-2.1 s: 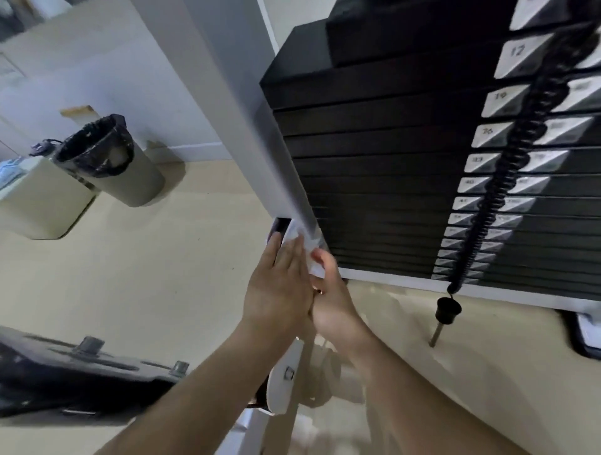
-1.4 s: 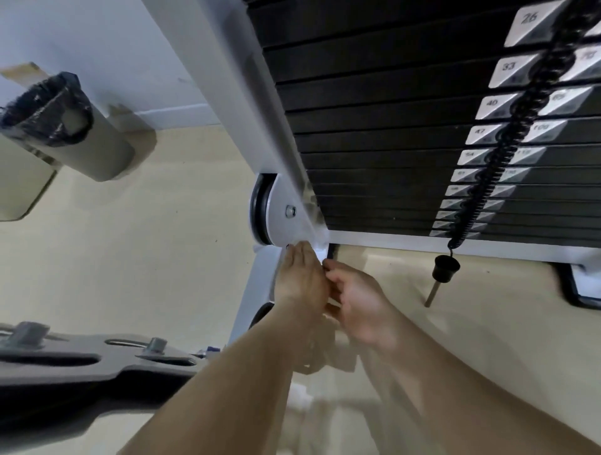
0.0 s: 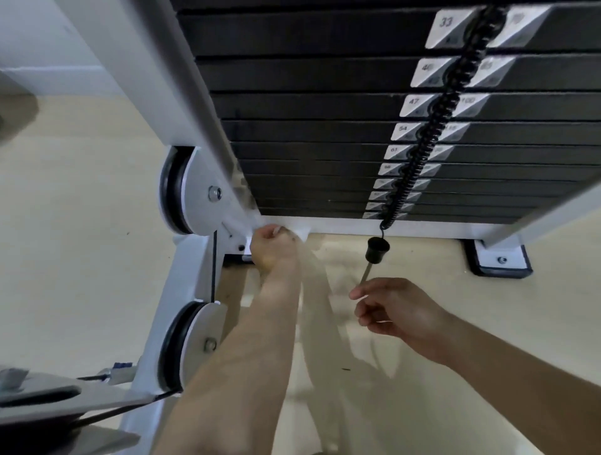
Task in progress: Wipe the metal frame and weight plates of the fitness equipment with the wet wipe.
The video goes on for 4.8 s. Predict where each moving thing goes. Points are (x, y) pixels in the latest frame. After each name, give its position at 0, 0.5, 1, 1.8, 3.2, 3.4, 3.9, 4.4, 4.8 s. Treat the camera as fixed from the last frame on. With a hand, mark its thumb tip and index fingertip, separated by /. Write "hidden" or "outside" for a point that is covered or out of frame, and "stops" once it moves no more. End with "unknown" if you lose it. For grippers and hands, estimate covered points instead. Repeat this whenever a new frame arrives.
white wet wipe: (295, 232) (384, 270) (428, 246) (362, 228) (432, 227) (469, 230) (511, 222) hidden hidden
left hand: (283, 232)/(285, 229) (367, 272)/(363, 275) (438, 299)/(432, 266) (350, 221)/(345, 220) (386, 244)/(400, 230) (401, 262)/(429, 245) (480, 274)/(491, 246) (494, 271)/(524, 222) (499, 255)/(503, 200)
right hand: (370, 303)/(349, 303) (390, 303)/(379, 288) (418, 262)/(433, 255) (368, 250)/(367, 234) (425, 234)/(433, 230) (458, 236)/(464, 230) (498, 231)/(508, 227) (502, 217)/(511, 241) (532, 260)/(536, 251)

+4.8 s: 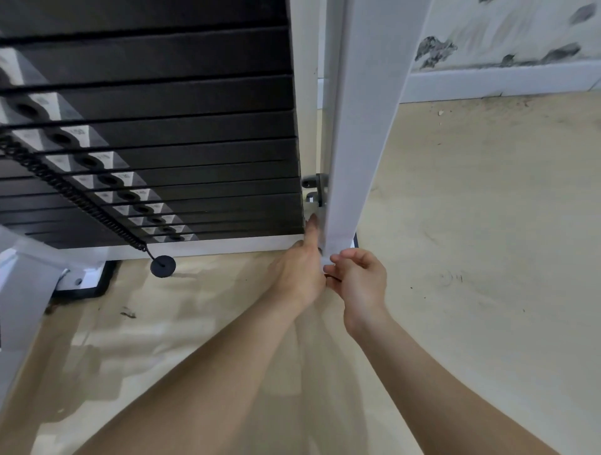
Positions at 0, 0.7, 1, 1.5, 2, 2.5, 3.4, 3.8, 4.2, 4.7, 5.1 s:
white wet wipe: hidden (314, 255) (335, 263) (352, 284) (350, 282) (328, 260) (328, 260) (329, 264) (344, 266) (344, 261) (350, 252)
left hand: (317, 262)/(314, 209) (316, 264)/(308, 258) (314, 257)/(320, 259) (326, 301)/(330, 283) (348, 282)/(343, 295) (314, 245)/(302, 245) (331, 294)/(336, 254) (319, 302)/(326, 275) (326, 290)/(330, 267) (329, 287)/(321, 248) (364, 295)/(347, 262)
right hand: (340, 264)/(339, 256) (320, 252)/(318, 263) (348, 265)/(345, 262) (376, 249)/(369, 255) (373, 233)/(369, 239) (333, 257)/(344, 235) (343, 286)/(346, 263) (357, 291)/(349, 274) (369, 276)/(362, 282) (356, 276)/(349, 283) (372, 284)/(356, 284)

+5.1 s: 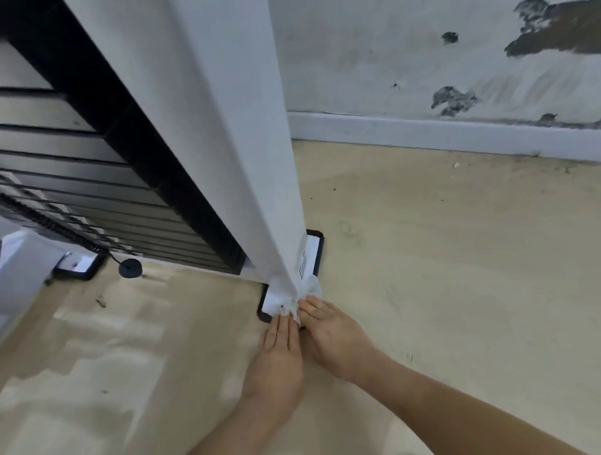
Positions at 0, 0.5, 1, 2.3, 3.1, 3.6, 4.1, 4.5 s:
white wet wipe: (299, 298) (304, 285) (307, 290) (297, 187) (241, 9) outside outside hidden
left hand: (291, 348)/(289, 309) (301, 338)/(302, 295) (302, 313)/(303, 307) (240, 266)/(263, 227) (115, 41)/outside unknown
right hand: (311, 337)/(303, 331) (311, 285)/(311, 260) (318, 299)/(309, 298) (237, 224)/(298, 167) (157, 56)/outside outside unknown

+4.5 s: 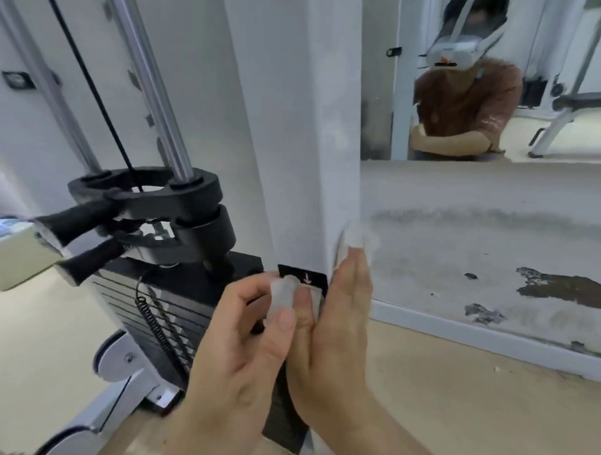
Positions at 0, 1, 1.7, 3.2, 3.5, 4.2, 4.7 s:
white wet wipe: (324, 277) (342, 204) (312, 150) outside outside outside hidden
left hand: (302, 310)/(300, 284) (277, 187)/(304, 173) (281, 157)/(238, 103) outside outside unknown
right hand: (301, 276)/(340, 229) (331, 172)/(341, 133) (270, 170)/(339, 109) outside outside outside unknown

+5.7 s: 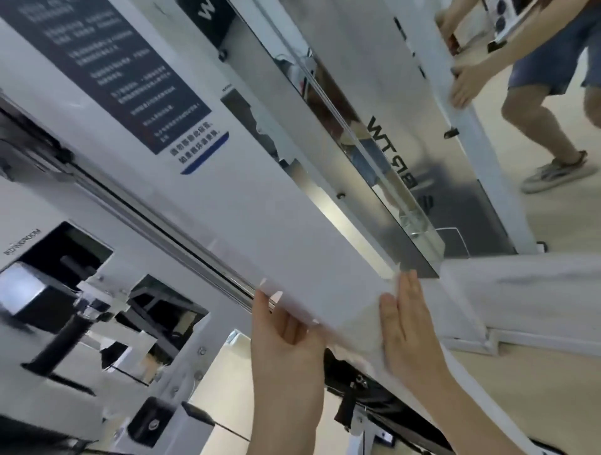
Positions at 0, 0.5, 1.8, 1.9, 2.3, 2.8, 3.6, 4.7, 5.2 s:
white wet wipe: (368, 324) (307, 257) (232, 179) (131, 103) (74, 152) (46, 122) outside outside outside
left hand: (321, 324)/(301, 273) (274, 321)/(270, 255) (100, 178)/(87, 137) (56, 152)/(55, 115) (55, 161)/(74, 135) (22, 157)/(31, 109) outside outside outside
right hand: (389, 295)/(406, 264) (295, 262)/(330, 222) (171, 216)/(206, 133) (57, 133)/(114, 57) (11, 84)/(82, 7) outside outside outside outside

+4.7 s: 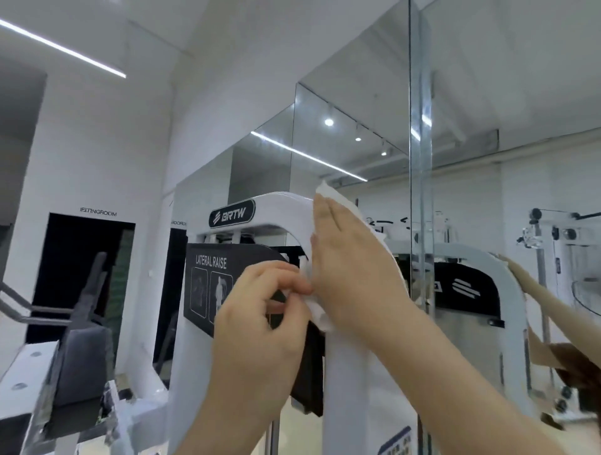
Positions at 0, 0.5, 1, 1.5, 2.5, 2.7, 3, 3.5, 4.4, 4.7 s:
white wet wipe: (331, 244) (312, 274) (272, 283) (258, 309) (212, 292) (207, 272) (203, 295) (201, 272) (232, 240) (232, 229)
left hand: (299, 291)/(322, 285) (273, 296)/(286, 262) (242, 331)/(249, 334) (214, 337)/(219, 298) (189, 302)/(191, 293) (194, 305)/(196, 287) (193, 303)/(187, 297) (193, 284)/(186, 289) (186, 231)/(198, 209) (177, 224)/(188, 209)
right hand: (313, 238)/(316, 203) (278, 206)/(283, 199) (250, 347)/(262, 292) (218, 287)/(219, 239) (196, 260)/(206, 228) (189, 236)/(195, 208) (199, 262)/(203, 239) (187, 243)/(195, 214) (210, 206)/(237, 210) (215, 207)/(228, 214)

